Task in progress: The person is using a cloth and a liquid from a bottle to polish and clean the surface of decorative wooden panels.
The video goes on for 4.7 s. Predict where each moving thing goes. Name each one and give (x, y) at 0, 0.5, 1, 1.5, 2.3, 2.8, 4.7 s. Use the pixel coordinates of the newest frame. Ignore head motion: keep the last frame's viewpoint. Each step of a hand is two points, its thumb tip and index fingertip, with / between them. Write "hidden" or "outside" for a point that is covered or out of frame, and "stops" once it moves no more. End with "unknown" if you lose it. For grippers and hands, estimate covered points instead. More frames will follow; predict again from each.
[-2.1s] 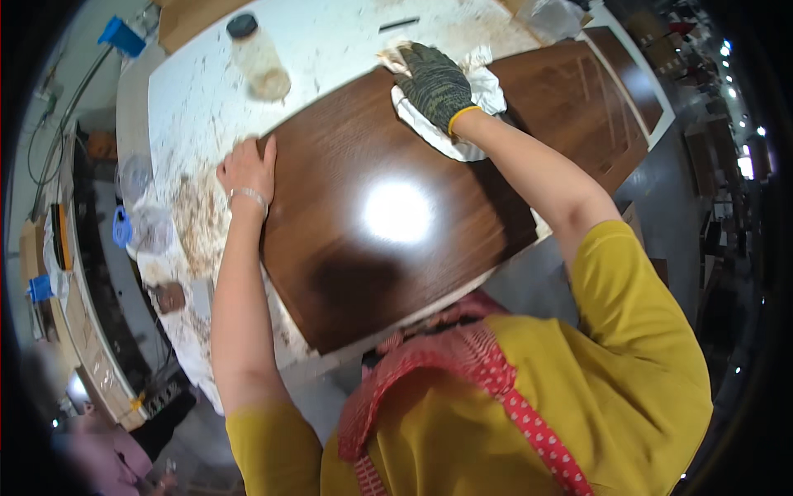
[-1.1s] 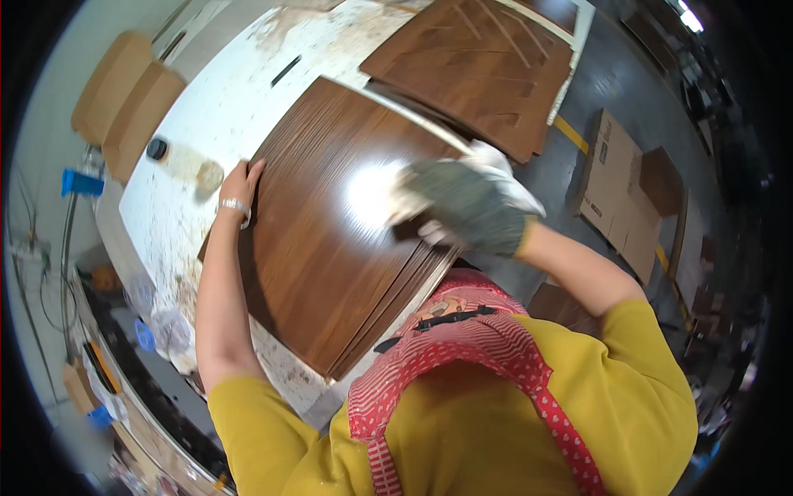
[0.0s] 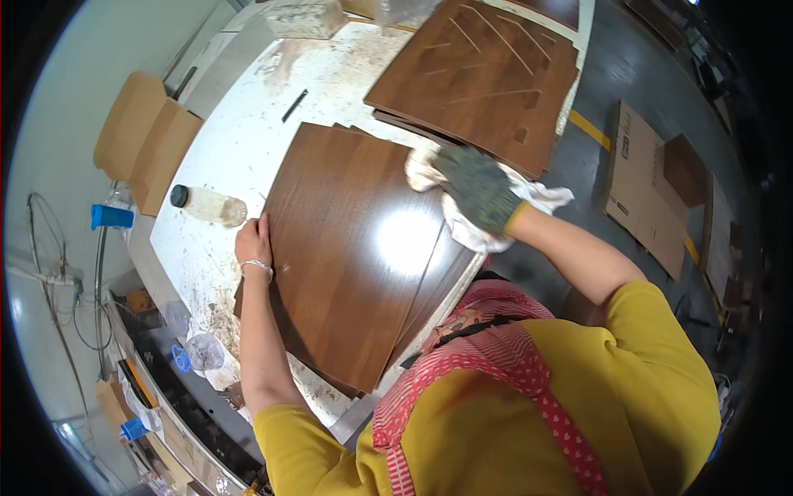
stained white cloth: (468, 208) (469, 194) (563, 236) (520, 180) (353, 218) (393, 229) (524, 239)
brown grooved wooden panel: (349, 248) (274, 233) (390, 282) (358, 259) (361, 265) stops
left hand: (263, 216)/(259, 228) (146, 235)/(130, 242) (414, 386)/(400, 364) (380, 325)/(359, 304) unknown
right hand: (448, 186)/(436, 172) (437, 160)/(422, 126) (512, 235)/(484, 218) (502, 167)/(478, 145) (325, 260)/(318, 261) (394, 281)/(376, 282) (499, 231)/(495, 233)

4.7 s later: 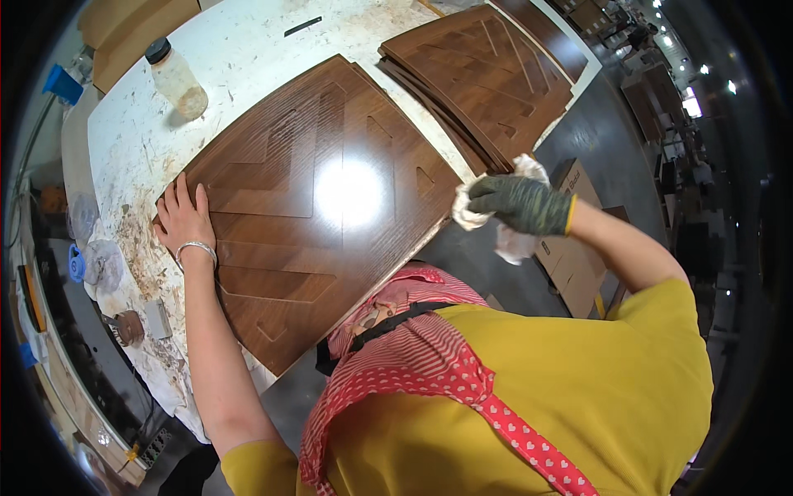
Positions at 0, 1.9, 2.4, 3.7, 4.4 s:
stained white cloth: (502, 213) (463, 208) (366, 251) (269, 217) (343, 180)
left hand: (197, 190)/(178, 177) (218, 206)/(205, 179) (214, 209)/(204, 182) (369, 313)/(358, 271) (340, 193)/(332, 181)
right hand: (479, 199)/(474, 201) (390, 250)/(379, 221) (289, 332)/(282, 319) (221, 253)/(209, 252) (369, 133)/(352, 110)

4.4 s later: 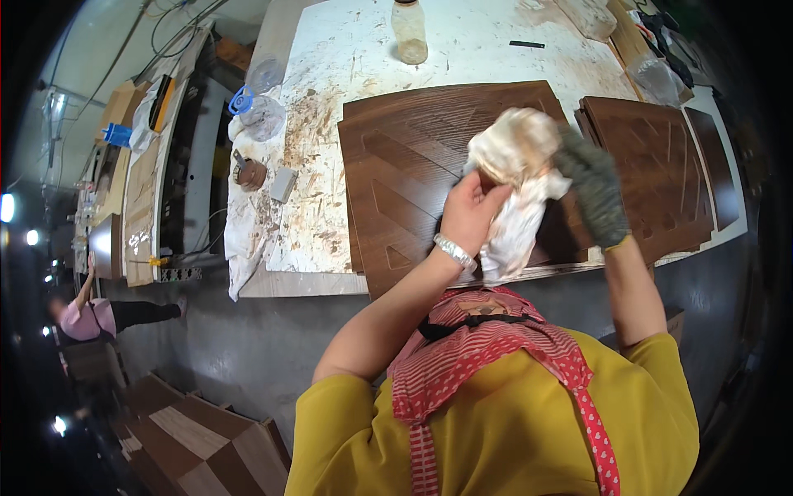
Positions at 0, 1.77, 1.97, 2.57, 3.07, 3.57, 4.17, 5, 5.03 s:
stained white cloth: (514, 180) (385, 115) (401, 176) (502, 188) stops
left hand: (508, 187)/(506, 176) (379, 118)/(384, 104) (383, 109)/(386, 96) (358, 154)/(342, 116) (362, 163)/(336, 122) (361, 163)/(336, 123) (361, 164)/(337, 123) (360, 144)/(341, 133) (360, 145)/(341, 134)
right hand: (553, 158)/(549, 134) (355, 155)/(347, 142) (377, 208)/(368, 201) (497, 176)/(503, 155) (492, 184)/(500, 160) stops

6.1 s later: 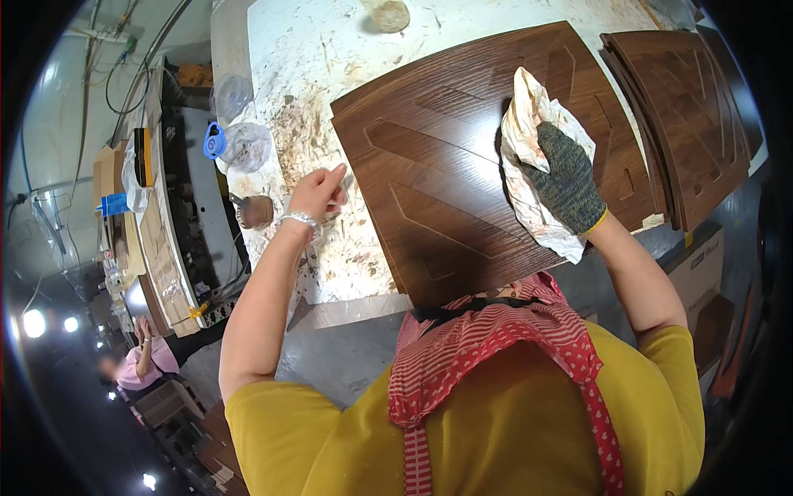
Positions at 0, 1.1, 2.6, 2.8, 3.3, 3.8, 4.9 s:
stained white cloth: (535, 167) (537, 164) (528, 183) (427, 160) (424, 148) (437, 251) (461, 187)
left hand: (345, 170)/(339, 188) (315, 189)/(349, 162) (311, 110)/(317, 101) (348, 94)/(351, 83) (346, 100)/(350, 89) (346, 99)/(345, 85) (388, 142)/(410, 130)
right hand: (525, 161)/(528, 127) (526, 161)/(534, 125) (507, 168)/(500, 135) (392, 141)/(380, 127) (395, 175)/(374, 165) (418, 280)/(398, 268) (524, 213)/(513, 173)

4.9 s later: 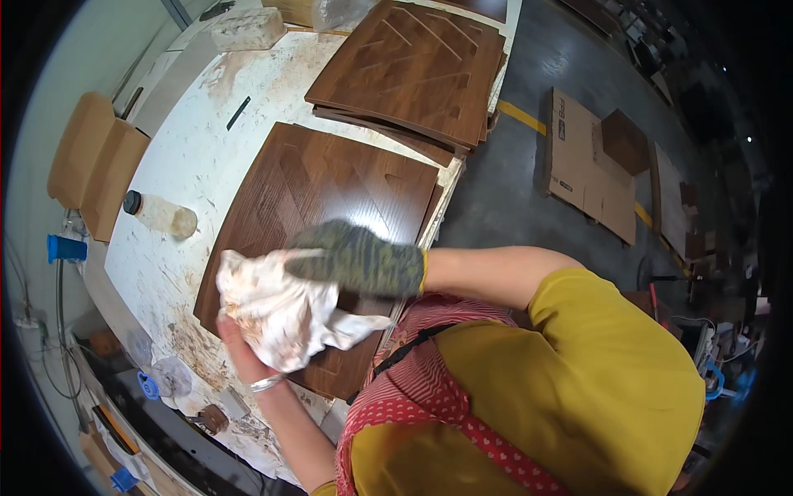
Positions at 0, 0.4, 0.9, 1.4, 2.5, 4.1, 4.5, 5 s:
stained white cloth: (283, 308) (289, 339) (282, 318) (320, 248) (331, 242) (291, 281) (287, 290) (270, 354)
clear bottle with black cap: (161, 215) (161, 215) (161, 215) (155, 221) (257, 272) (161, 227) (167, 225) (167, 232)
left hand: (230, 316)/(240, 296) (250, 324)/(232, 308) (222, 287)/(221, 280) (165, 219)/(139, 226) (259, 291)/(255, 251) (170, 217)/(155, 218) (194, 232)/(174, 228) (206, 282)/(207, 272)
right hand: (315, 291)/(278, 279) (284, 312)/(256, 303) (300, 309)/(279, 308) (329, 229)/(316, 223) (336, 244)/(313, 203) (310, 265)/(288, 266) (286, 270)/(275, 256) (269, 373)/(260, 370)

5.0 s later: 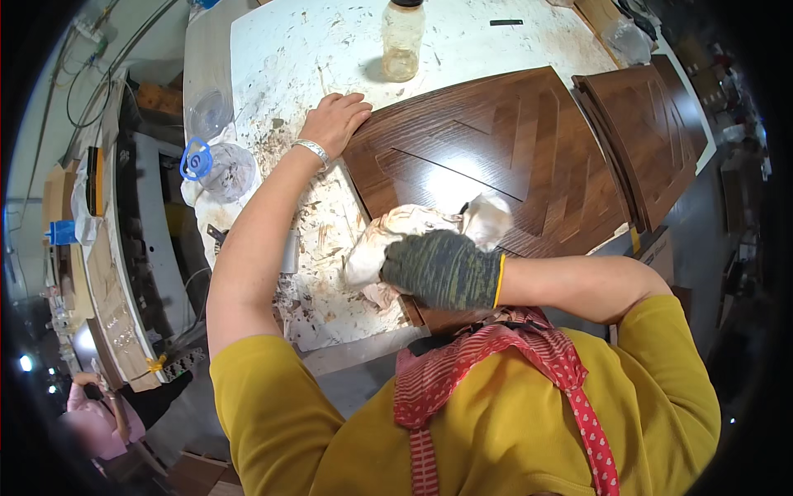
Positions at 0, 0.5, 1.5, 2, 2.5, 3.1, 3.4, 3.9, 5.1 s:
stained white cloth: (409, 238) (391, 201) (432, 168) (494, 141) (464, 125) (428, 141) (426, 176) (431, 243) (606, 228)
left hand: (367, 115)/(368, 107) (369, 113)/(370, 104) (353, 114)/(355, 103) (451, 198)/(454, 178) (394, 147)/(388, 142) (361, 121)/(358, 110) (366, 122)/(360, 103) (379, 113)/(372, 97) (407, 120)/(391, 97)
right hand: (387, 255)/(378, 244) (401, 259)/(397, 243) (444, 150)/(433, 136) (501, 104)/(489, 86) (467, 111)/(470, 91) (449, 186)/(449, 168) (432, 202)/(411, 179) (419, 307)/(408, 299) (588, 255)/(584, 240)

